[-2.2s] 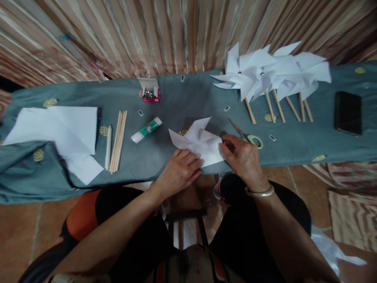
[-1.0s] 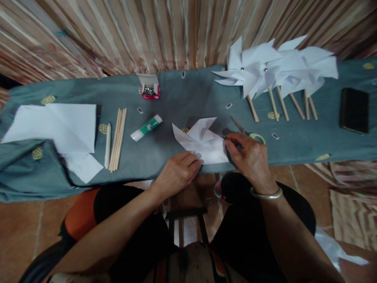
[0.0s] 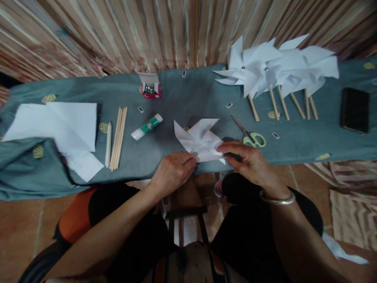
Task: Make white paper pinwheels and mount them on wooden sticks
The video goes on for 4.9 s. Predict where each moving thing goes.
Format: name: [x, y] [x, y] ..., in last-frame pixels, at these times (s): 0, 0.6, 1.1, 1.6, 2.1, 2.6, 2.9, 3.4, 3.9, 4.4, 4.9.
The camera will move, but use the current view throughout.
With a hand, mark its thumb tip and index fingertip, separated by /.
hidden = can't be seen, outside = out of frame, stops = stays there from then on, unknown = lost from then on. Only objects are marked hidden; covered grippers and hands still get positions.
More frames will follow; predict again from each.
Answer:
left hand: [195, 164]/[195, 163] [197, 166]/[196, 166] [199, 167]/[201, 164] [199, 167]/[204, 161] [199, 167]/[202, 162] [199, 167]/[203, 162] [200, 167]/[203, 162] [199, 166]/[202, 162] [199, 167]/[202, 163] [200, 167]/[204, 157] [200, 167]/[203, 155]
right hand: [227, 157]/[216, 153] [216, 152]/[212, 152] [212, 149]/[209, 152] [203, 145]/[201, 147] [203, 144]/[197, 147] [203, 143]/[197, 144] [203, 144]/[198, 144] [202, 144]/[194, 142] [203, 151]/[190, 143] [205, 151]/[193, 143] [207, 150]/[194, 142]

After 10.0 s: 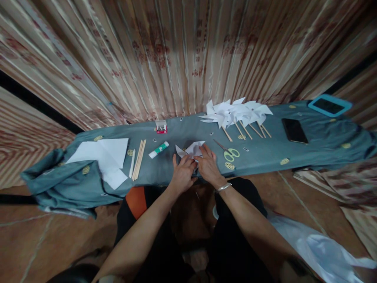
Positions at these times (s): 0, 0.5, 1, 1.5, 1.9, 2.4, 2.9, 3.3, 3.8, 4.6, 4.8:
white paper pinwheel: [191, 152] [191, 152] [192, 153] [192, 152] [193, 151] [191, 152] [186, 153] [185, 153] [185, 153] [184, 151] [177, 149]
left hand: [195, 176]/[198, 164] [195, 177]/[198, 165] [195, 177]/[198, 164] [196, 178]/[198, 163] [191, 163]/[179, 145] [192, 159]/[186, 150] [189, 157]/[185, 155] [187, 156]/[183, 152] [187, 155]/[182, 152] [184, 153]/[181, 152] [178, 151]/[175, 149]
right hand: [199, 161]/[193, 159] [200, 154]/[201, 145] [200, 154]/[203, 145] [201, 154]/[203, 145] [201, 151]/[203, 143] [199, 149]/[200, 144] [194, 152]/[195, 145] [192, 154]/[192, 146] [193, 154]/[192, 147] [200, 144]/[193, 149] [194, 146]/[192, 150]

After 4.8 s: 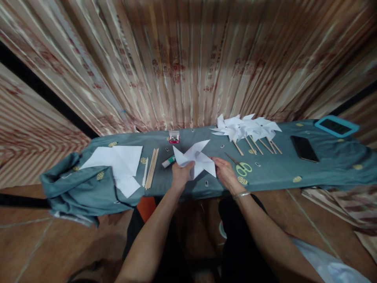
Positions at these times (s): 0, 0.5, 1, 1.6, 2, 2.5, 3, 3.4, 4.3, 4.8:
white paper pinwheel: [194, 160] [179, 155] [162, 151] [162, 151] [162, 150] [166, 149] [171, 149] [173, 150] [185, 151] [185, 150]
left hand: [196, 161]/[191, 159] [179, 156]/[175, 154] [163, 153]/[159, 152] [164, 152]/[159, 151] [164, 152]/[159, 151] [170, 151]/[162, 147] [174, 151]/[168, 149] [176, 152]/[168, 147] [187, 153]/[181, 150] [187, 153]/[182, 150]
right hand: [211, 158]/[207, 161] [188, 144]/[186, 145] [176, 138]/[175, 140] [170, 136]/[171, 135] [169, 136]/[170, 136] [170, 138]/[169, 136] [181, 135]/[181, 139] [203, 166]/[201, 166] [205, 170]/[204, 171] [207, 171]/[204, 173]

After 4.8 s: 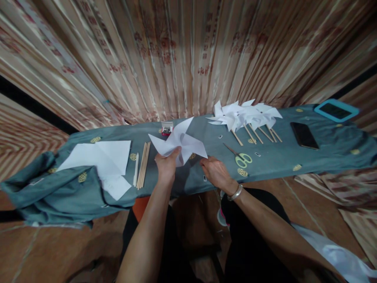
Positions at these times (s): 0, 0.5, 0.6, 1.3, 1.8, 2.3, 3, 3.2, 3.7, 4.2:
white paper pinwheel: [179, 144] [180, 144] [180, 144] [180, 144] [180, 145] [191, 148] [193, 149] [193, 148] [194, 147] [197, 148]
metal thumbtack: hidden hidden hidden hidden [196, 175] [199, 157] [197, 154] [197, 153] [200, 153] [201, 153]
left hand: [182, 147]/[175, 143] [182, 147]/[176, 144] [182, 147]/[175, 144] [182, 147]/[176, 143] [182, 148]/[177, 146] [193, 152]/[190, 150] [195, 153]/[192, 148] [196, 152]/[192, 149] [200, 151]/[193, 148] [200, 152]/[196, 149]
right hand: [204, 165]/[201, 167] [205, 166]/[201, 167] [205, 166]/[201, 167] [208, 166]/[203, 167] [197, 175]/[195, 177] [201, 159]/[198, 159] [199, 157]/[197, 155] [199, 156]/[196, 156] [203, 155]/[199, 155] [204, 156]/[200, 155]

